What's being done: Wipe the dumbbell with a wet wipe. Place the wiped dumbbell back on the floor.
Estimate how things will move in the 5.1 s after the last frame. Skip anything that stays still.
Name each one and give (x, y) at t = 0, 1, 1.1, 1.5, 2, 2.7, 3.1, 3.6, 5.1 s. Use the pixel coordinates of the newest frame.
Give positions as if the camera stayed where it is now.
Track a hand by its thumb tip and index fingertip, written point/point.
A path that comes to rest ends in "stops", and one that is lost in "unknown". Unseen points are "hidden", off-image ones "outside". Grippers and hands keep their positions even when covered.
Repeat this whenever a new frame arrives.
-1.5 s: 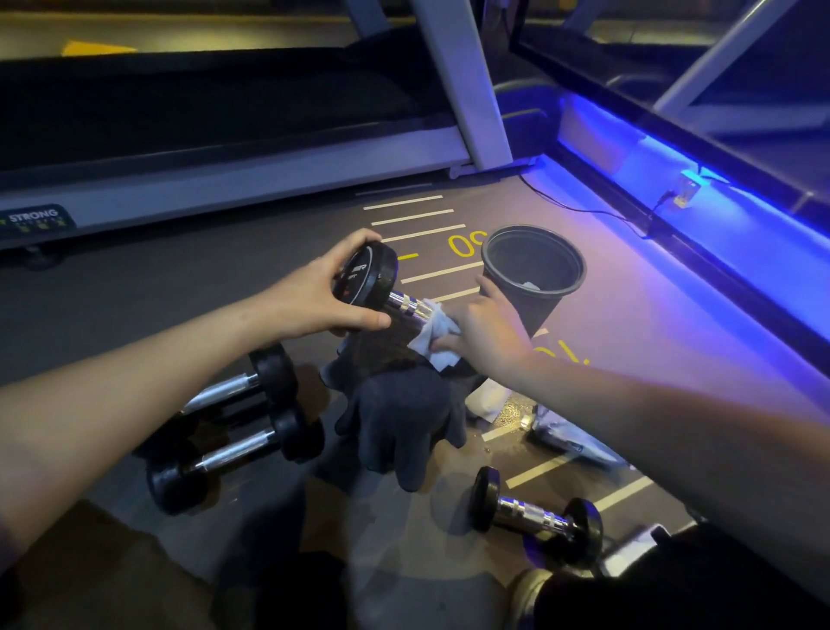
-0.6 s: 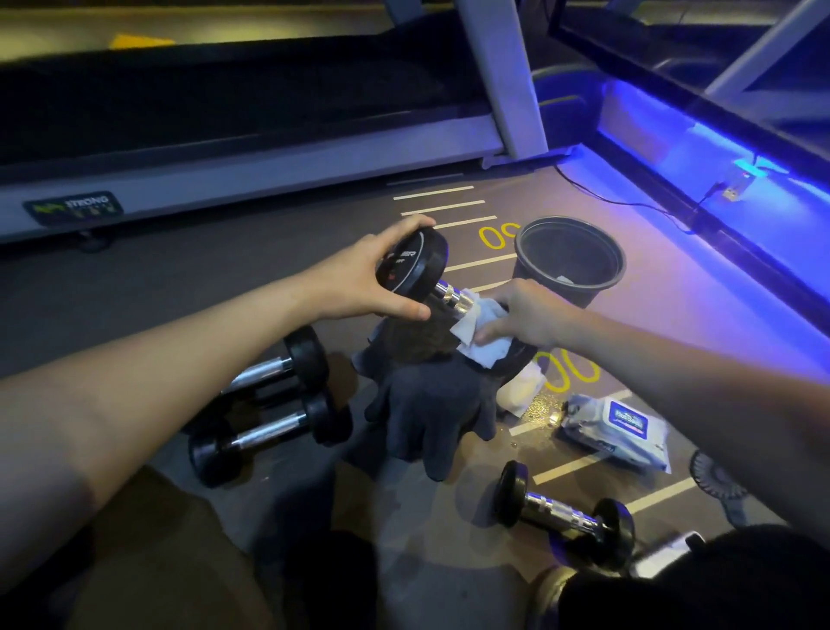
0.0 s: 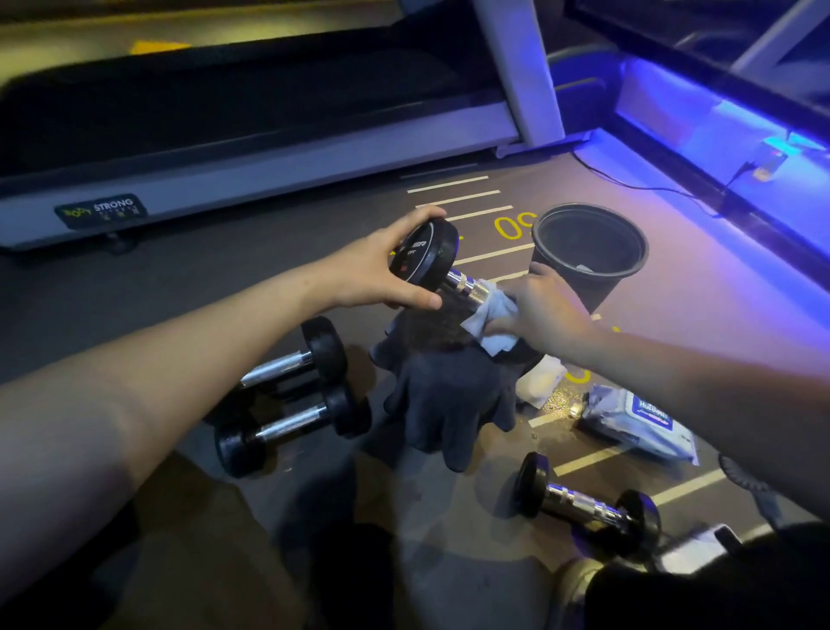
small black dumbbell with chrome handle: (476, 292) (488, 294) (483, 292) (470, 292) (468, 292) (448, 307) (442, 308) (403, 304) (290, 459)
white wet wipe: (493, 320) (497, 309) (496, 309) (508, 304) (539, 288) (517, 294) (511, 294) (468, 282) (329, 422)
left hand: (431, 301)/(442, 214) (460, 298)/(452, 213) (456, 294)/(448, 210) (436, 301)/(436, 220) (433, 302)/(435, 224) (405, 328)/(408, 250) (389, 329)/(407, 276) (341, 337)/(350, 282) (245, 509)/(240, 457)
right hand: (487, 331)/(516, 317) (499, 323)/(513, 311) (497, 319)/(511, 308) (501, 309)/(515, 305) (532, 282)/(532, 259) (495, 324)/(508, 260) (490, 323)/(498, 269) (455, 313)/(452, 261) (329, 450)/(313, 419)

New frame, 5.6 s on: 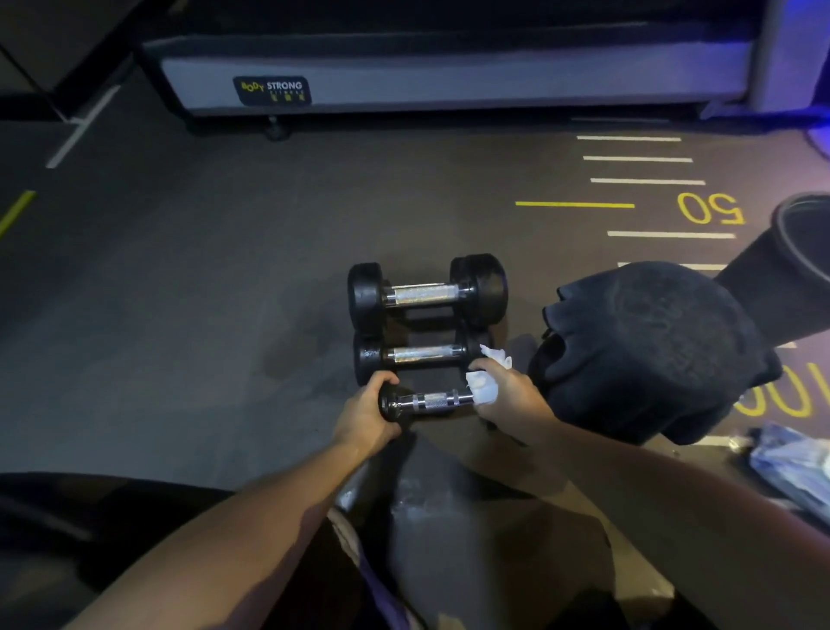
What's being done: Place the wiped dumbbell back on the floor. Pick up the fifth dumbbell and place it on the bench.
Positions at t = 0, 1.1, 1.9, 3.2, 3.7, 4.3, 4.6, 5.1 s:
small black dumbbell with chrome handle: (434, 401) (426, 419) stops
small black dumbbell with chrome handle: hidden hidden hidden (763, 560) (750, 554) outside outside outside
white wet wipe: (485, 379) (473, 397) (556, 418) (828, 574) (810, 571) outside outside outside
left hand: (397, 435)/(399, 387) (397, 442)/(396, 389) (520, 440)/(513, 392) (715, 551)/(723, 486) (691, 536)/(715, 507) (790, 500)/(825, 464) outside (731, 324)/(761, 271)
right hand: (483, 403)/(470, 373) (469, 422)/(464, 389) (546, 457)/(541, 406) (792, 605)/(801, 556) (779, 602)/(784, 561) outside outside outside

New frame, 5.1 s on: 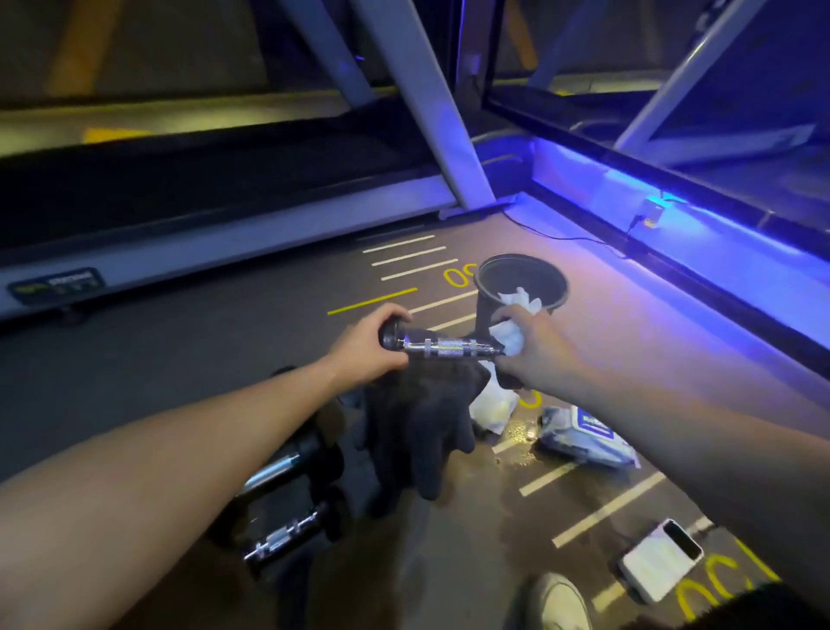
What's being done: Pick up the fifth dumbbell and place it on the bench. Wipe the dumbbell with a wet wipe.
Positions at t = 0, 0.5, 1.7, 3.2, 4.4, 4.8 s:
small black dumbbell with chrome handle: (447, 347) (403, 331) (415, 311) (409, 315) (403, 322) (411, 315)
white wet wipe: (512, 326) (459, 307) (480, 310) (393, 321) (390, 328) (397, 314)
left hand: (407, 361)/(410, 325) (364, 344)/(368, 311) (373, 324)/(371, 254) (369, 328)/(376, 260) (373, 340)/(384, 268) (380, 336)/(387, 264)
right hand: (495, 364)/(491, 327) (447, 337)/(444, 305) (456, 336)/(461, 301) (378, 311)/(383, 289) (379, 322)/(394, 312) (384, 320)/(389, 314)

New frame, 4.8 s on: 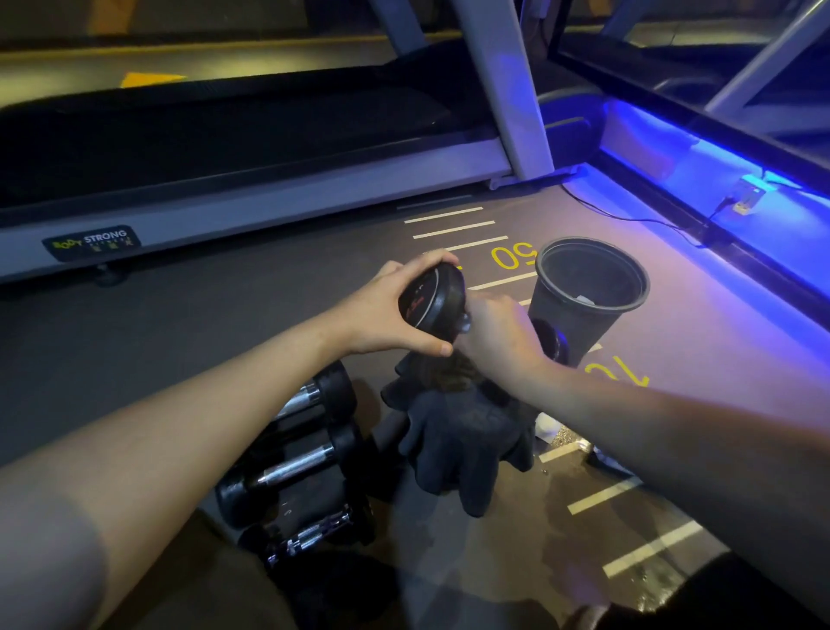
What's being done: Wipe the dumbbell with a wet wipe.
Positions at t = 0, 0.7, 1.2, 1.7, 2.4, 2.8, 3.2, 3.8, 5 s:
white wet wipe: (466, 321) (465, 312) (459, 331) (452, 318) (453, 321) (462, 331) (465, 332) (484, 342) (465, 333)
left hand: (449, 352)/(459, 260) (444, 353)/(455, 261) (438, 351)/(450, 262) (434, 344)/(444, 263) (427, 352)/(445, 269) (435, 356)/(447, 268) (427, 354)/(444, 271) stops
right hand: (449, 325)/(457, 321) (440, 327)/(447, 322) (437, 327)/(454, 323) (439, 330)/(441, 318) (433, 337)/(446, 328) (443, 344)/(471, 335) (447, 352)/(462, 330) (478, 361)/(505, 345) (459, 349)/(487, 339)

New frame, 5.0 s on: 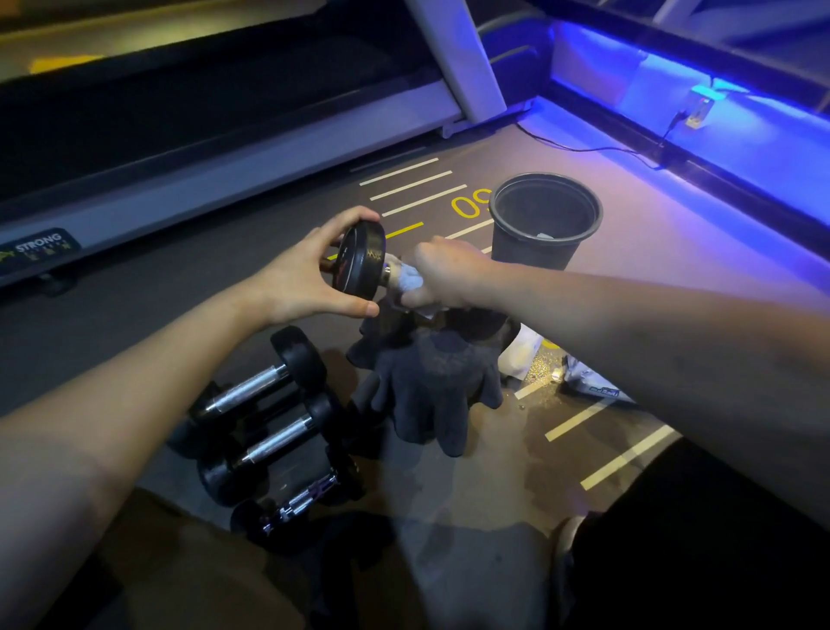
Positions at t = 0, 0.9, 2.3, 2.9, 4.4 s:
small black dumbbell with chrome handle: (418, 282) (428, 285) (438, 284) stops
white wet wipe: (409, 281) (443, 289) (459, 294) (463, 301) (468, 298)
left hand: (370, 309)/(376, 221) (379, 311)/(383, 224) (395, 312)/(394, 220) (396, 311)/(396, 219) (402, 311)/(394, 222)
right hand: (406, 298)/(430, 283) (453, 311)/(461, 283) (455, 314)/(433, 237) (454, 309)/(450, 274) (459, 314)/(458, 278)

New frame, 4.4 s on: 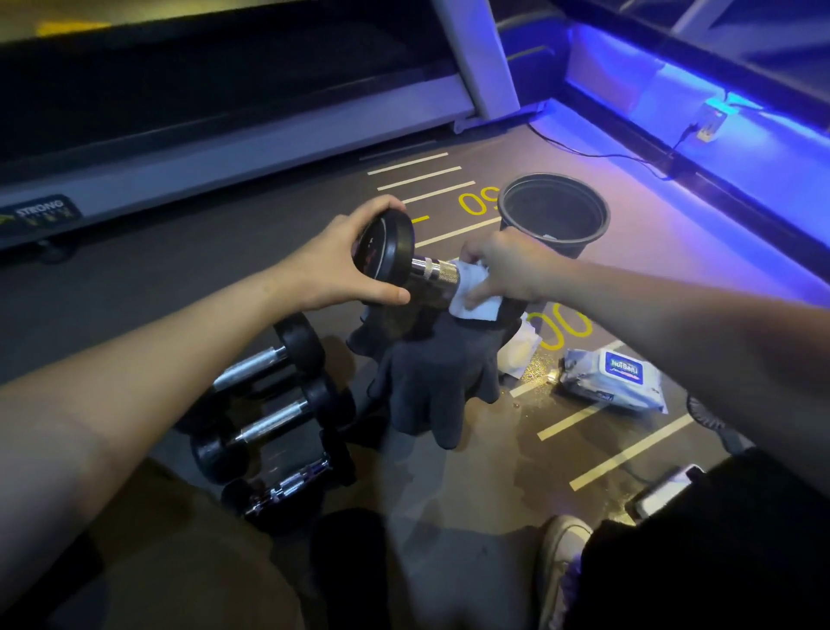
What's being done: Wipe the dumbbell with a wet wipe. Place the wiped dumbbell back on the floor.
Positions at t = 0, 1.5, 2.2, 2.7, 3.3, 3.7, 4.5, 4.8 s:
small black dumbbell with chrome handle: (447, 273) (443, 279) (423, 291) (403, 293) (240, 393) (241, 432) (261, 440) (256, 444)
white wet wipe: (473, 291) (510, 262) (481, 279) (461, 265) (316, 342) (301, 391) (306, 403) (306, 407)
left hand: (410, 298)/(407, 209) (393, 307)/(395, 222) (369, 333)/(381, 250) (355, 347)/(347, 268) (203, 472)/(181, 376) (207, 503)/(193, 422) (215, 482)/(221, 435) (203, 458)/(203, 412)
right hand: (463, 307)/(465, 271) (503, 270)/(522, 247) (467, 310)/(472, 242) (460, 297)/(455, 231) (325, 379)/(296, 309) (311, 420)/(285, 358) (316, 417)/(303, 385) (310, 414)/(301, 376)

